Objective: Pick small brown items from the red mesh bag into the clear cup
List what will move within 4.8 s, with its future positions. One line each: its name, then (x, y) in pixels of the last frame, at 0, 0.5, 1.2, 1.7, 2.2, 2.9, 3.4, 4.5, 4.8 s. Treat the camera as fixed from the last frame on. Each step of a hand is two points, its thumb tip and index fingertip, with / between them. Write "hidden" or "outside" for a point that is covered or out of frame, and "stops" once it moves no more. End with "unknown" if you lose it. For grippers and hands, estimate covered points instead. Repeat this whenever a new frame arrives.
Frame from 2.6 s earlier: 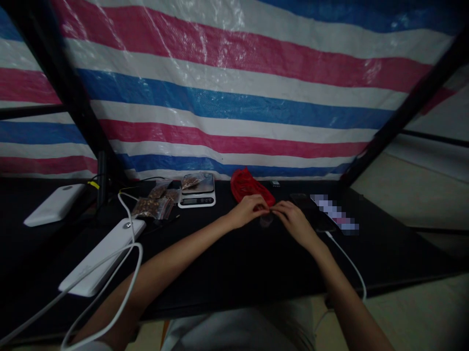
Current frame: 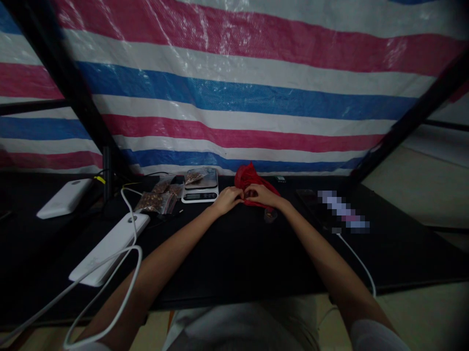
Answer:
small clear plastic cup: (270, 215) (270, 215) (270, 215) (270, 215) (270, 215) (270, 215) (270, 215) (259, 181) (240, 158)
small clear zip bag of brown items: (196, 176) (196, 176) (196, 176) (196, 176) (196, 176) (196, 176) (196, 176) (204, 164) (222, 166)
left hand: (245, 202)/(244, 201) (246, 202)/(244, 201) (245, 201)/(244, 201) (245, 201)/(244, 201) (247, 199)/(245, 199) (246, 197)/(246, 198) (229, 170)/(227, 161) (212, 167)/(213, 160) (227, 170)/(231, 161)
right hand: (247, 200)/(245, 197) (248, 200)/(247, 200) (256, 191)/(254, 189) (259, 189)/(258, 187) (269, 193)/(267, 191) (270, 210)/(266, 213) (279, 222)/(274, 197) (259, 188)/(255, 178) (240, 162)/(239, 150)

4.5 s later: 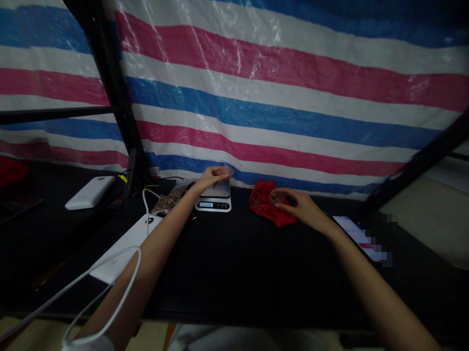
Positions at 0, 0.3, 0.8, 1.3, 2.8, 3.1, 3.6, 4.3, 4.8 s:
small clear plastic cup: (276, 197) (259, 172) (251, 171) (256, 172) (252, 227) stops
small clear zip bag of brown items: (222, 174) (241, 178) (238, 179) (226, 173) (213, 188) stops
left hand: (230, 177)/(229, 171) (246, 182)/(249, 174) (245, 181)/(249, 173) (232, 178)/(234, 169) (261, 212)/(261, 211) (256, 210)/(260, 210) (253, 209)/(255, 210) (251, 208)/(253, 210) (260, 206)/(261, 206)
right hand: (276, 204)/(271, 194) (260, 177)/(258, 164) (255, 168)/(249, 163) (254, 178)/(253, 167) (264, 209)/(261, 208) (269, 205)/(265, 207) (270, 209)/(267, 210) (273, 209)/(271, 208) (276, 199)/(274, 197)

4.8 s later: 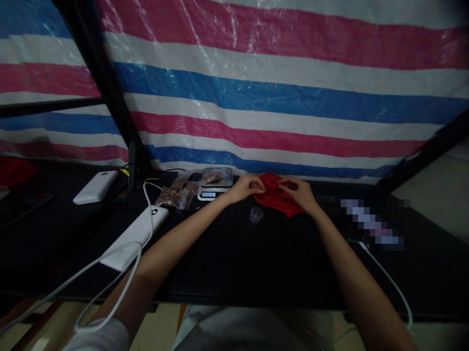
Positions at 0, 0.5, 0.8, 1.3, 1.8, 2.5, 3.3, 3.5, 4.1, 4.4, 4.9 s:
left hand: (262, 193)/(263, 193) (260, 208)/(263, 210) (250, 198)/(253, 199) (260, 193)/(265, 194) (261, 200)/(260, 198) (261, 199)/(261, 198) (260, 200)/(258, 198) (260, 201)/(257, 198) (261, 191)/(257, 190) (264, 213)/(262, 209) (258, 215)/(261, 212)
right hand: (280, 185)/(277, 183) (270, 194)/(268, 192) (261, 207)/(259, 205) (274, 205)/(272, 204) (273, 203)/(271, 204) (266, 201)/(265, 199) (268, 201)/(267, 201) (267, 200)/(267, 201) (270, 198)/(269, 199) (271, 199)/(270, 199) (275, 199)/(274, 202)

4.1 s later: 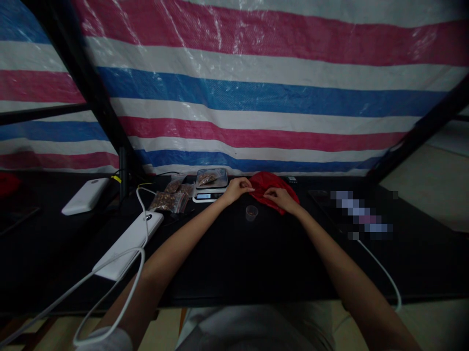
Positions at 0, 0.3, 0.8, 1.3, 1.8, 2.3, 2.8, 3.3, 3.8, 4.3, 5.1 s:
left hand: (255, 190)/(251, 189) (258, 211)/(257, 208) (253, 213)/(256, 211) (257, 186)/(258, 188) (258, 195)/(262, 190) (256, 195)/(259, 192) (253, 194)/(251, 193) (251, 191)/(250, 192) (254, 186)/(254, 186) unknown
right hand: (264, 196)/(264, 197) (266, 197)/(265, 197) (269, 197)/(268, 200) (254, 203)/(253, 202) (272, 189)/(272, 190) (270, 194)/(266, 191) (267, 195)/(264, 195) (269, 195)/(268, 196) (274, 192)/(272, 192) (273, 195)/(270, 195) (273, 198)/(266, 194)

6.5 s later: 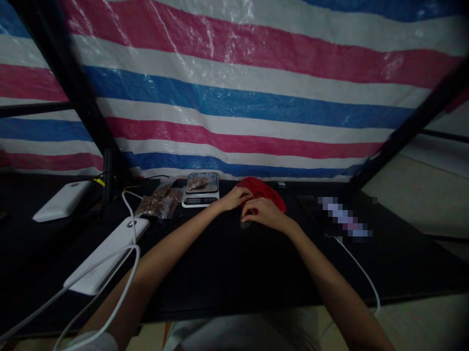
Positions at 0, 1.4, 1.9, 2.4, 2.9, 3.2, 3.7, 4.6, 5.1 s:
left hand: (253, 197)/(256, 198) (256, 212)/(262, 201) (256, 208)/(259, 208) (257, 216)/(257, 211) (256, 205)/(258, 205) (252, 214)/(256, 214) (250, 216)/(254, 212) (247, 209)/(257, 206) (249, 211)/(255, 210)
right hand: (242, 220)/(243, 219) (274, 203)/(273, 203) (269, 197)/(268, 197) (243, 222)/(241, 220) (262, 201)/(260, 202) (263, 206)/(262, 203) (267, 203)/(265, 198) (265, 208)/(259, 206) (264, 206)/(263, 208)

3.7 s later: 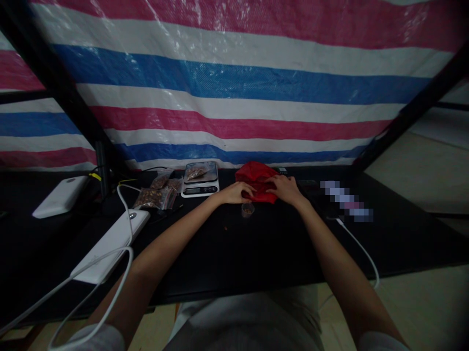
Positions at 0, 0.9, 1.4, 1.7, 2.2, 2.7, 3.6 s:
left hand: (251, 203)/(254, 198) (247, 196)/(257, 193) (249, 198)/(256, 197) (252, 188)/(253, 189) (255, 197)/(254, 187) (244, 191)/(250, 192) (229, 226)/(231, 215)
right hand: (267, 189)/(265, 184) (266, 195)/(260, 193) (264, 193)/(263, 194) (263, 180)/(258, 179) (265, 186)/(258, 186) (264, 190)/(255, 185) (255, 200)/(254, 199)

